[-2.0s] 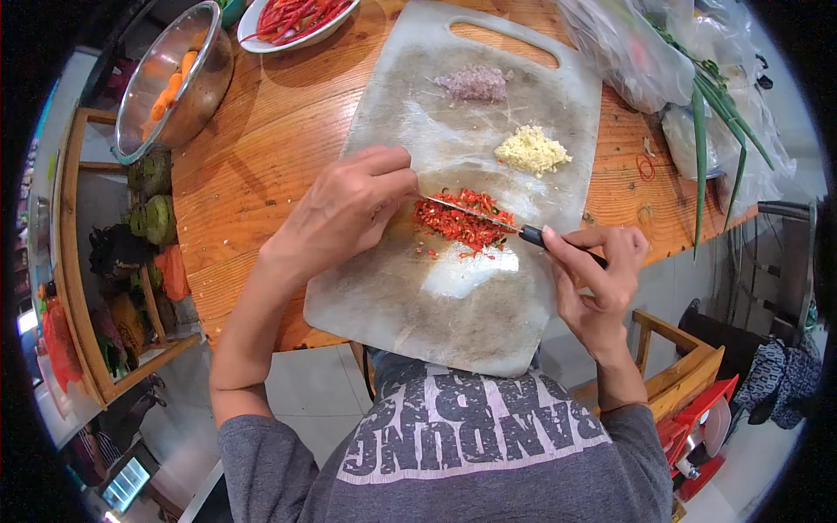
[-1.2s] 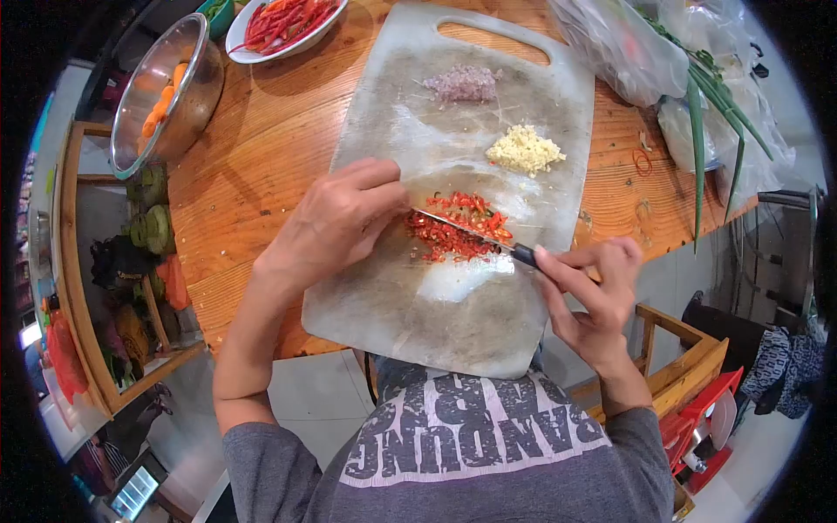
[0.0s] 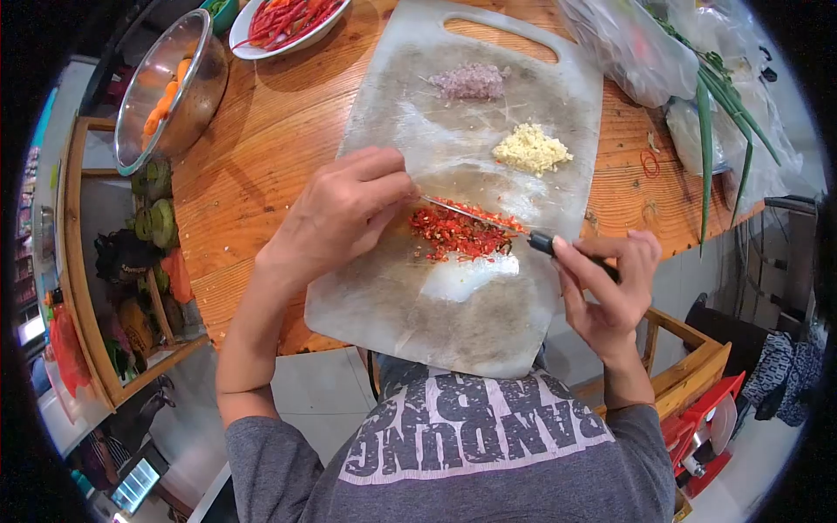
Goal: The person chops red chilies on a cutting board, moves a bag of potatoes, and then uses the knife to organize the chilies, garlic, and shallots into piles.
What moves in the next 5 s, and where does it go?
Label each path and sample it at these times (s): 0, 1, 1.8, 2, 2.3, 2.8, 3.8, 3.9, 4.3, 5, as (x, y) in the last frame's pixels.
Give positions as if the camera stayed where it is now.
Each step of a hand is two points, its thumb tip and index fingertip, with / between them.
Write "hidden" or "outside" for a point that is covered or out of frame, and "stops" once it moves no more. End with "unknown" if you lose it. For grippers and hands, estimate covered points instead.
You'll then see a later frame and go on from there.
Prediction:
black-handled kitchen knife: (521, 234) (516, 236) (527, 242) (512, 246) (540, 252) (509, 242) (504, 221) (494, 221) (508, 224) (474, 248)
left hand: (394, 203)/(406, 194) (392, 199)/(400, 192) (422, 191)/(433, 180) (385, 198)/(400, 188) (420, 219)/(429, 210) (397, 196)/(400, 189) (419, 262)/(424, 207) (551, 419)/(554, 377) (449, 295)/(481, 265) (578, 369)/(598, 320)
right hand: (560, 263)/(553, 242) (563, 269)/(554, 245) (558, 274)/(556, 252) (547, 280)/(544, 256) (575, 280)/(578, 258) (548, 274)/(553, 253) (557, 219)/(542, 199) (551, 226)/(537, 208) (558, 235)/(549, 212) (538, 270)/(541, 248)

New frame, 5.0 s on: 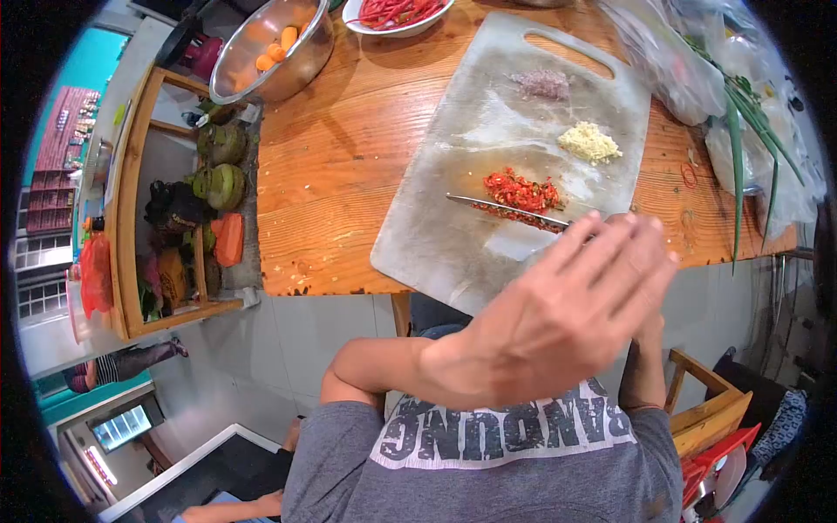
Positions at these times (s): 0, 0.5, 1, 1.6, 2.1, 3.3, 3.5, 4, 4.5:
black-handled kitchen knife: (539, 218) (558, 212) (559, 207) (566, 208) (585, 189) (570, 173) (574, 169) (580, 171) (590, 211)
left hand: (631, 306)/(648, 257) (497, 223)/(512, 159) (647, 414)/(673, 399) (550, 325)/(600, 312) (471, 217)/(502, 184) (395, 161)/(388, 125) (405, 165)/(398, 128) (412, 169)/(407, 131) (414, 174)/(411, 133)
right hand: (592, 247)/(597, 223) (598, 241)/(596, 216) (595, 236)/(596, 211) (592, 234)/(601, 213) (615, 221)/(623, 198) (601, 204)/(607, 178) (602, 201)/(609, 175) (606, 204)/(614, 179) (610, 249)/(620, 225)

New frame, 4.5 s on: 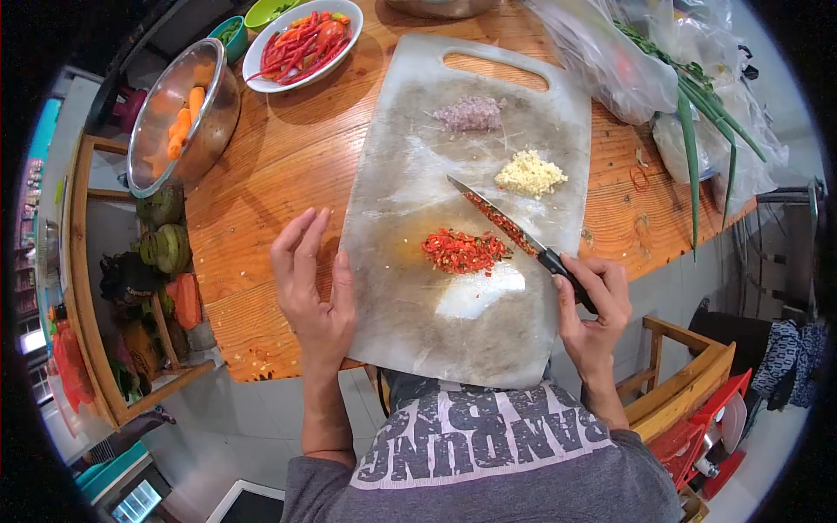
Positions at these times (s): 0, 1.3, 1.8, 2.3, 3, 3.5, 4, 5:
black-handled kitchen knife: (531, 246) (467, 219) (510, 247) (467, 230) (465, 232) (523, 242) (491, 240) (512, 242)
left hand: (336, 253)/(323, 211) (350, 315)/(287, 178) (731, 216)/(776, 162) (617, 331)/(654, 286) (611, 319)/(645, 281) (370, 274)/(386, 230) (346, 272)/(352, 244) (355, 336)/(366, 274)
right hand: (558, 279)/(566, 256) (527, 268)/(535, 239) (531, 274)/(549, 255) (511, 274)/(534, 239) (503, 269)/(524, 230) (566, 245)/(565, 226) (539, 240)/(531, 221) (546, 257)/(549, 233)

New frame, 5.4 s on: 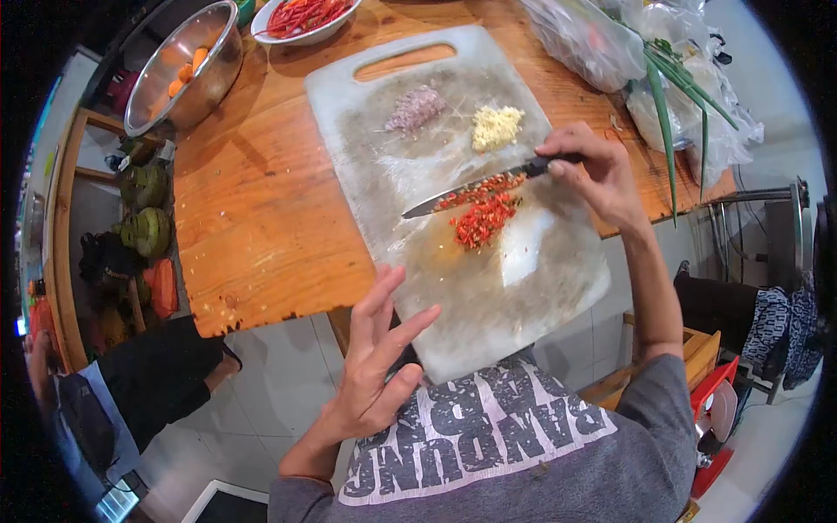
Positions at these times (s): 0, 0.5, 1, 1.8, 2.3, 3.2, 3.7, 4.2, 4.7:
black-handled kitchen knife: (507, 175) (423, 110) (531, 111) (526, 115) (527, 113) (525, 107) (555, 122) (527, 108) (530, 111)
white plastic cutting board: (460, 188) (431, 162) stops
left hand: (419, 368)/(436, 307) (480, 361)/(513, 329) (469, 290)/(480, 252) (268, 146)/(270, 106) (270, 150)/(277, 113) stops
right hand: (549, 171)/(539, 153) (459, 98)/(442, 87) (571, 121)/(566, 100) (574, 120)/(562, 100) (578, 118)/(560, 98) (579, 111)/(558, 93) (606, 128)/(591, 110) (580, 113)/(564, 97) (582, 116)/(566, 99)

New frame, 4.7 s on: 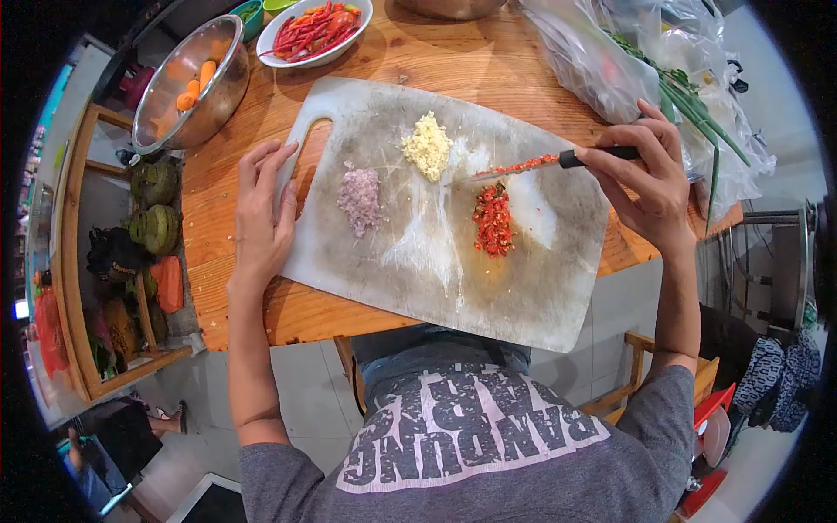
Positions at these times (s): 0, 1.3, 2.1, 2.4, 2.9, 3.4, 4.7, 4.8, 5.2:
black-handled kitchen knife: (547, 160) (544, 162) (572, 170) (570, 159) (532, 164) (566, 166) (531, 219) (561, 221) (554, 235)
pile of chopped red chilies: (492, 220) (492, 220) (492, 220) (492, 220) (492, 220) (492, 220) (467, 206) (493, 204) (495, 205)
left hand: (286, 184)/(293, 145) (288, 187)/(291, 147) (283, 187)/(289, 147) (281, 187)/(287, 146) (286, 185)/(288, 146) (284, 185)/(287, 146) (254, 201)/(256, 161) (274, 193)/(275, 152) (251, 219)/(222, 177)
right hand: (598, 165)/(584, 152) (595, 166)/(582, 151) (620, 171)/(608, 156) (612, 166)/(605, 146) (576, 168)/(569, 147) (606, 174)/(602, 156) (570, 227)/(565, 206) (596, 226)/(592, 205) (592, 238)/(589, 220)

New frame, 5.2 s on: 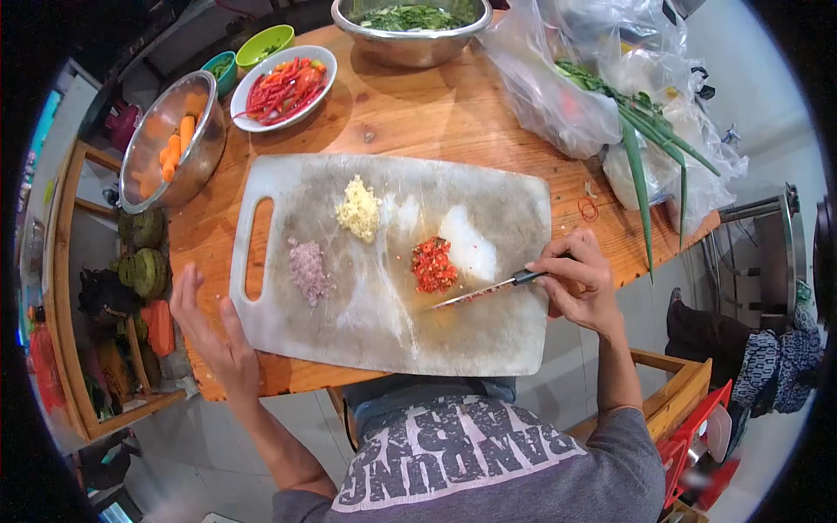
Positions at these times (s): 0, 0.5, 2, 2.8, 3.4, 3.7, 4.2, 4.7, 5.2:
black-handled kitchen knife: (504, 282) (476, 280) (486, 266) stops
bunch of green onions and herbs: (628, 112) (628, 112) (628, 112) (626, 115) (640, 124) (657, 122) (640, 116) (650, 119) (650, 119)
clear plastic bag of potatoes: (556, 89) (556, 89) (556, 89) (556, 89) (556, 89) (556, 89) (556, 89) (569, 62) (562, 66)
left hand: (219, 300)/(190, 265) (209, 323)/(169, 306) (235, 310)/(199, 295) (224, 323)/(205, 301) (227, 323)/(211, 303) (231, 321)/(214, 299) stops
right hand: (542, 283)/(535, 268) (516, 271)/(507, 250) (685, 165)/(689, 155) (674, 175)/(670, 170) (556, 89)/(552, 91) (576, 119)/(570, 84) (544, 98)/(555, 81) (529, 79)/(530, 71) (544, 108)/(515, 77)

